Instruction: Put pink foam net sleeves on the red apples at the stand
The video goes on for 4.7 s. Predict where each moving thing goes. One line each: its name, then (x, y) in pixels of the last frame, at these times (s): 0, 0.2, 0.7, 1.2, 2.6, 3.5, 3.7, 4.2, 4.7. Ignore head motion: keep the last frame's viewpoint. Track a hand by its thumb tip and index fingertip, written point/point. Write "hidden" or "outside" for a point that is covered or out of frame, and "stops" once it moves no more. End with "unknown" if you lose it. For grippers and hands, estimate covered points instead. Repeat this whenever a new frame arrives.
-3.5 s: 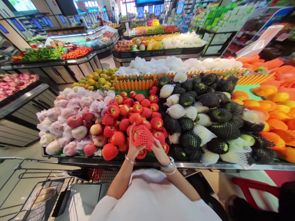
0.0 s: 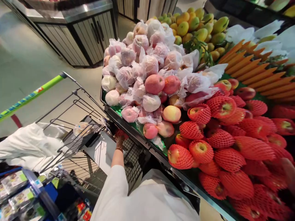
pink foam net sleeve: hidden hidden (117, 136) hidden outside outside outside outside outside
red apple: hidden hidden hidden hidden hidden hidden hidden (226, 129) (274, 152)

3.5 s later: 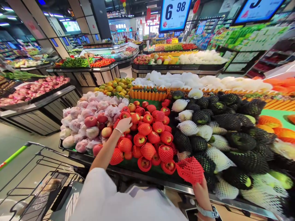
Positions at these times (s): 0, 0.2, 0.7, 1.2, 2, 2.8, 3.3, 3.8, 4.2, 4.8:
pink foam net sleeve: (190, 170) (185, 164) (176, 159) (174, 157) (145, 154) (141, 159) (141, 165) (140, 154) (150, 155) (146, 163)
red apple: hidden hidden (133, 128) (131, 129) (135, 153) (139, 157) (142, 162) (140, 150) (151, 152) (146, 156)
left hand: (133, 121)/(133, 119) (130, 129)/(129, 129) (136, 131)/(133, 126) (134, 134)/(130, 127) (135, 150)/(138, 146) (135, 152)/(139, 149) (140, 158)/(144, 155) (129, 152)/(138, 147) (135, 157)/(143, 151) (135, 153)/(135, 152)
right hand: (191, 175)/(191, 165) (184, 169)/(185, 159) (178, 165)/(176, 156) (173, 162)/(173, 154) (149, 160)/(144, 155) (145, 162)/(141, 151) (145, 170)/(140, 155) (150, 165)/(155, 145) (149, 161)/(155, 147) (145, 171)/(149, 149)

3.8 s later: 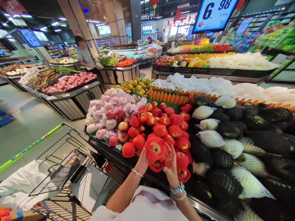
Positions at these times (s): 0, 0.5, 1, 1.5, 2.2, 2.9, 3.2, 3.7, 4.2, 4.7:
pink foam net sleeve: (154, 152) (164, 155) (160, 161) (155, 157) (177, 159) (169, 152) (167, 152) (162, 149) (164, 153) (162, 157)
red apple: (155, 148) (166, 152) (160, 155) (155, 152) (179, 155) (169, 152) (167, 151) (162, 149) (164, 152) (163, 155)
left hand: (145, 147)/(152, 144) (150, 152)/(157, 149) (149, 149)/(150, 149) (150, 145)/(155, 146) (185, 171)/(174, 143) (171, 153)/(166, 145) (161, 144)/(167, 146) (155, 140)/(164, 142) (159, 148)/(163, 146) (161, 154)/(164, 145)
right hand: (164, 163)/(171, 146) (163, 160)/(169, 149) (158, 168)/(164, 148) (176, 159)/(176, 145) (197, 156)/(177, 142) (186, 152)/(180, 136) (175, 151)/(173, 141) (177, 153)/(182, 141) (162, 160)/(166, 143) (160, 163)/(161, 148)

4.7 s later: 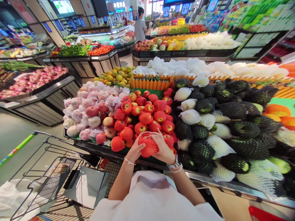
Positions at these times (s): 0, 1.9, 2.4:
pink foam net sleeve: (148, 145) (139, 143) (149, 146)
red apple: (148, 143) (139, 139) (149, 142)
right hand: (147, 150)/(146, 137) (147, 142)/(140, 130) (158, 139)/(150, 133)

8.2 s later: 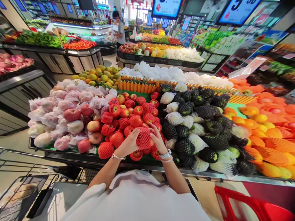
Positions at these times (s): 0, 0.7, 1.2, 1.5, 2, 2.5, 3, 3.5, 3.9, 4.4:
pink foam net sleeve: (143, 139) (147, 142) (148, 143) (147, 144) (133, 137) (132, 141) (133, 142) (135, 142) (137, 141) (141, 140)
red apple: (149, 138) (145, 138) (147, 138) (147, 140) (133, 139) (133, 142) (132, 141) (135, 140) (137, 139) (141, 138)
left hand: (141, 145)/(144, 132) (143, 144)/(146, 132) (151, 152)/(144, 129) (152, 153)/(144, 131) (131, 135)/(133, 133) (125, 135)/(132, 134) (131, 140)/(129, 132) (135, 134)/(136, 136) (126, 133)/(129, 127) (147, 142)/(141, 130)

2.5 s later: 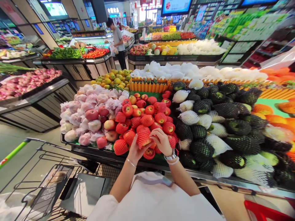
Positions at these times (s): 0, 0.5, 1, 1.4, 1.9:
pink foam net sleeve: (144, 138) (145, 139) (147, 140) (149, 138) (153, 138)
red apple: (145, 139) (145, 138) (147, 138) (149, 136) (153, 136)
left hand: (137, 132)/(144, 132) (143, 137)/(141, 130) (147, 132)/(148, 134) (138, 130)/(141, 125) (159, 140)/(153, 129)
right hand: (151, 136)/(148, 137) (150, 138)/(149, 127) (151, 136)/(147, 132) (155, 135)/(151, 130) (160, 136)/(157, 128)

